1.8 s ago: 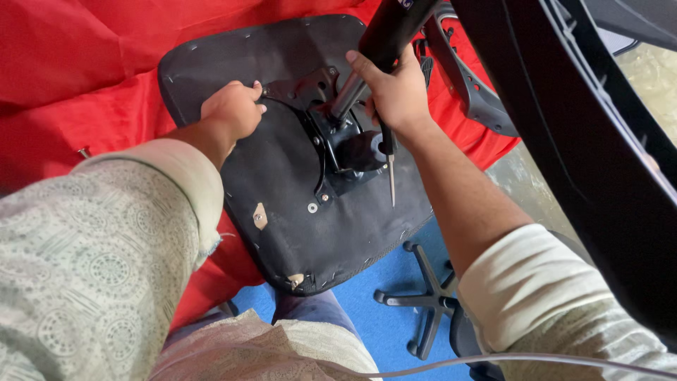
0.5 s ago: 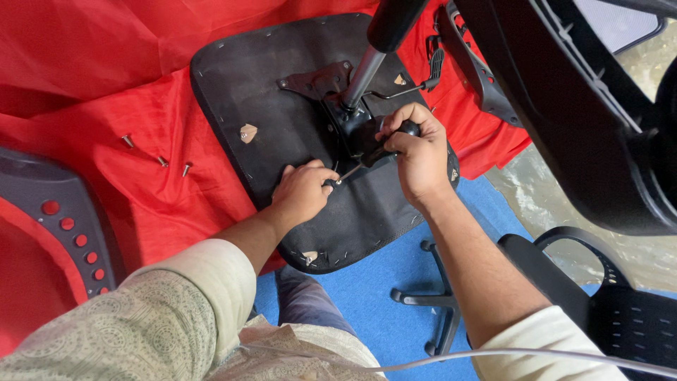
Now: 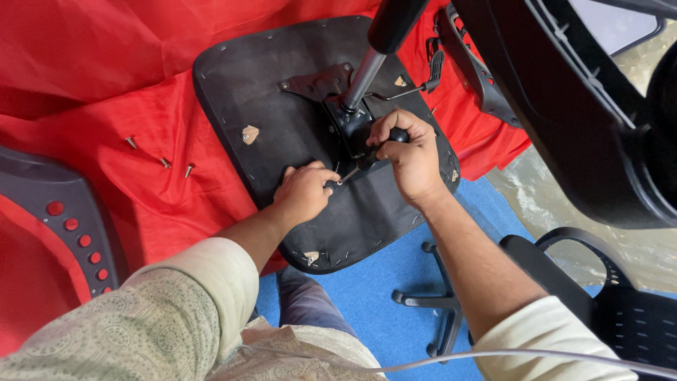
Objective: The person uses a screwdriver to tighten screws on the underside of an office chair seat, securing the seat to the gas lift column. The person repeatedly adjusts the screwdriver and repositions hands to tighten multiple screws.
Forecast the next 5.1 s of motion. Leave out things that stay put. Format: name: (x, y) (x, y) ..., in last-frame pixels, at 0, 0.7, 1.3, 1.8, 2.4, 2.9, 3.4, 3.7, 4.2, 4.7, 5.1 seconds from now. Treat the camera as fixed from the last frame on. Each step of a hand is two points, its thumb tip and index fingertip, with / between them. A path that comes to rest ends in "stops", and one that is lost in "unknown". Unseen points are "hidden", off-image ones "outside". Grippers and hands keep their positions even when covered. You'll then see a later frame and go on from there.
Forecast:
black-handled screwdriver: (372, 156) (363, 156) (359, 158) (358, 165) (351, 169) (353, 175) (351, 177) (352, 169) (355, 171) stops
left hand: (329, 192)/(338, 181) (328, 195)/(338, 183) (327, 197)/(338, 185) (327, 198)/(337, 186) (324, 199)/(335, 186) (323, 198)/(334, 186) (322, 197)/(334, 184) (316, 201)/(339, 186) stops
right hand: (381, 155)/(383, 141) (362, 154)/(374, 128) (350, 141)/(363, 122) (358, 141)/(377, 139) (357, 147)/(380, 142) (356, 156)/(370, 153) (353, 165)/(375, 167) (358, 159)/(364, 146) (362, 159)/(371, 132) (360, 165)/(378, 157) (369, 169)/(377, 153)

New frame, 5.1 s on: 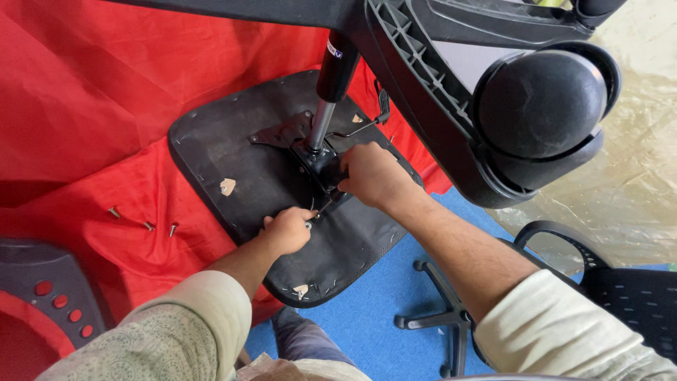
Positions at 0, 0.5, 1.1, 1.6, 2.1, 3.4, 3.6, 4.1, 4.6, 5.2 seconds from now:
black-handled screwdriver: (333, 195) (335, 196) (328, 196) (330, 197) (334, 196) (332, 199) (330, 201) (312, 175) (295, 123) (288, 103)
silver screw: (255, 139) (255, 139) (255, 139) (255, 139) (255, 139) (255, 139) (255, 139) (255, 139) (255, 139) (250, 119)
left hand: (304, 227)/(318, 213) (305, 231)/(316, 215) (306, 230)/(317, 213) (308, 231)/(320, 213) (308, 234)/(320, 213) (310, 235)/(322, 213) (311, 223)/(320, 211) (279, 185)/(278, 169) (253, 141)/(250, 135) (255, 122)/(251, 118)
right hand: (341, 188)/(346, 174) (340, 192)/(346, 165) (328, 186)/(344, 179) (337, 189)/(346, 177) (351, 195)/(348, 176) (345, 193)/(359, 180) (333, 197)/(351, 183) (327, 177)/(341, 158) (309, 128)/(312, 110) (296, 108)/(299, 90)

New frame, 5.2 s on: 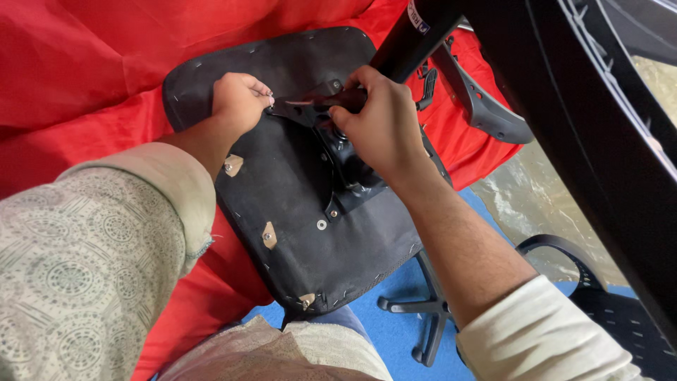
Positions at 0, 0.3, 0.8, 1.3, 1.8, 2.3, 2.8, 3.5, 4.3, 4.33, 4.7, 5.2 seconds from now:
black-handled screwdriver: (328, 102) (315, 97) (310, 105) (319, 131) (351, 162) (374, 170) (366, 168) (373, 165) (400, 196) (400, 196) (390, 197) (385, 196)
chair base with gas lift and mounting plate: (366, 98) (366, 98) (366, 98) (366, 98) (366, 98) (362, 115) (362, 110) (363, 112) (377, 133) stops
silver screw: (271, 105) (270, 102) (264, 119) (262, 127) (268, 111) (278, 109) stops
left hand: (270, 99)/(267, 93) (267, 105)/(268, 102) (257, 110)/(265, 110) (253, 133)/(264, 122) (257, 111)/(256, 107) (263, 119)/(252, 104) (266, 118)/(241, 107) (276, 118)/(247, 117) (330, 215)/(336, 198) (331, 215)/(338, 198) (335, 217)/(341, 204) (334, 221)/(340, 206)
right hand: (338, 111)/(346, 88) (326, 105)/(335, 79) (321, 112)/(329, 92) (328, 140)/(339, 118) (376, 135)/(383, 134) (352, 101)/(376, 97) (358, 92)/(363, 99) (372, 101)/(393, 91) (420, 172)/(428, 170) (419, 172)/(427, 171) (395, 182)/(406, 164) (388, 190)/(406, 177)

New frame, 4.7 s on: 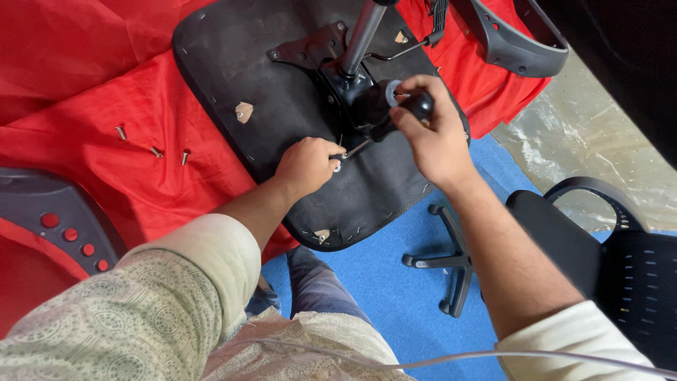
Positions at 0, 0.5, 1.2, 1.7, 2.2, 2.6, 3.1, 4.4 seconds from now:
black-handled screwdriver: (388, 126) (383, 126) (380, 125) (368, 130) (363, 131) (361, 131) (366, 130) (378, 129)
left hand: (338, 162)/(344, 149) (337, 166)/(343, 151) (337, 168)/(342, 148) (337, 171)/(342, 150) (335, 171)/(340, 153) (334, 174)/(339, 153) (334, 177)/(338, 156) (331, 180)/(342, 153)
right hand: (392, 108)/(402, 87) (385, 119)/(404, 104) (382, 121)/(402, 107) (362, 123)/(382, 105) (358, 105)/(376, 88) (372, 145)/(353, 108) (378, 143)/(359, 107) (378, 118)/(399, 103)

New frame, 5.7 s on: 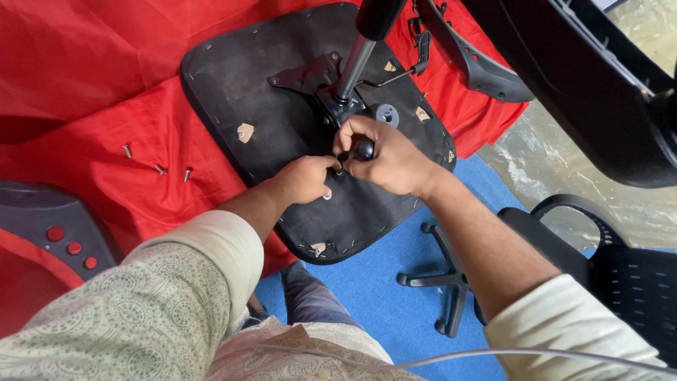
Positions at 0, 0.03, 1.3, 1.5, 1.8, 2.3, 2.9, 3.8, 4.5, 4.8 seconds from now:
black-handled screwdriver: (355, 155) (358, 156) (401, 167) stops
left hand: (331, 194)/(341, 165) (331, 194)/(339, 165) (324, 108)/(291, 84) (322, 107)/(291, 84) (323, 107)/(291, 83) (324, 108)/(290, 83) (321, 110)/(303, 83) (296, 98)/(292, 83) (274, 76)/(275, 79) (267, 96)/(263, 87)
right hand: (353, 170)/(350, 155) (357, 172)/(352, 154) (362, 127)/(384, 96) (362, 127)/(384, 96) (362, 126)/(383, 96) stops

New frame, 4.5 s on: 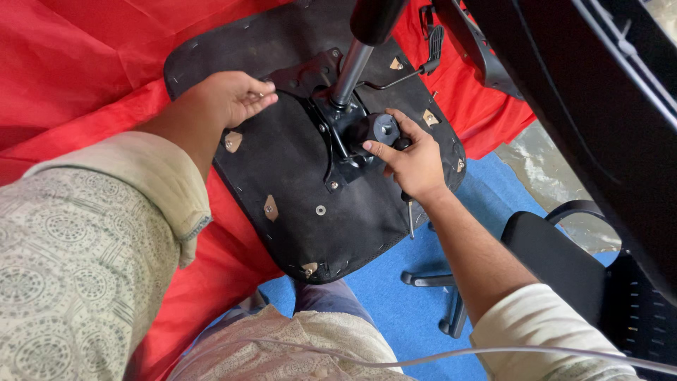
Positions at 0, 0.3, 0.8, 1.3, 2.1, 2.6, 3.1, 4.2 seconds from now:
black-handled screwdriver: (406, 190) (406, 191) (406, 193) (378, 181) (361, 178) (367, 180) (387, 149) (367, 161)
chair base with gas lift and mounting plate: (351, 73) (352, 73) (351, 73) (365, 83) (366, 76) (357, 78) stops
silver screw: (260, 94) (260, 90) (267, 82) (274, 89) (281, 82) (273, 86) stops
left hand: (271, 83)/(272, 85) (263, 102)/(259, 93) (262, 73)/(257, 62) (258, 75)/(263, 79) (279, 83)/(278, 80) (264, 76)/(265, 81) (336, 179)/(337, 172) (335, 182)/(338, 180)
right hand: (365, 146)/(384, 113) (365, 147)/(385, 114) (362, 144)/(387, 109) (352, 124)/(371, 129) (324, 115)/(336, 128) (348, 128)/(350, 119) (393, 128)/(410, 112) (356, 141)/(377, 125)

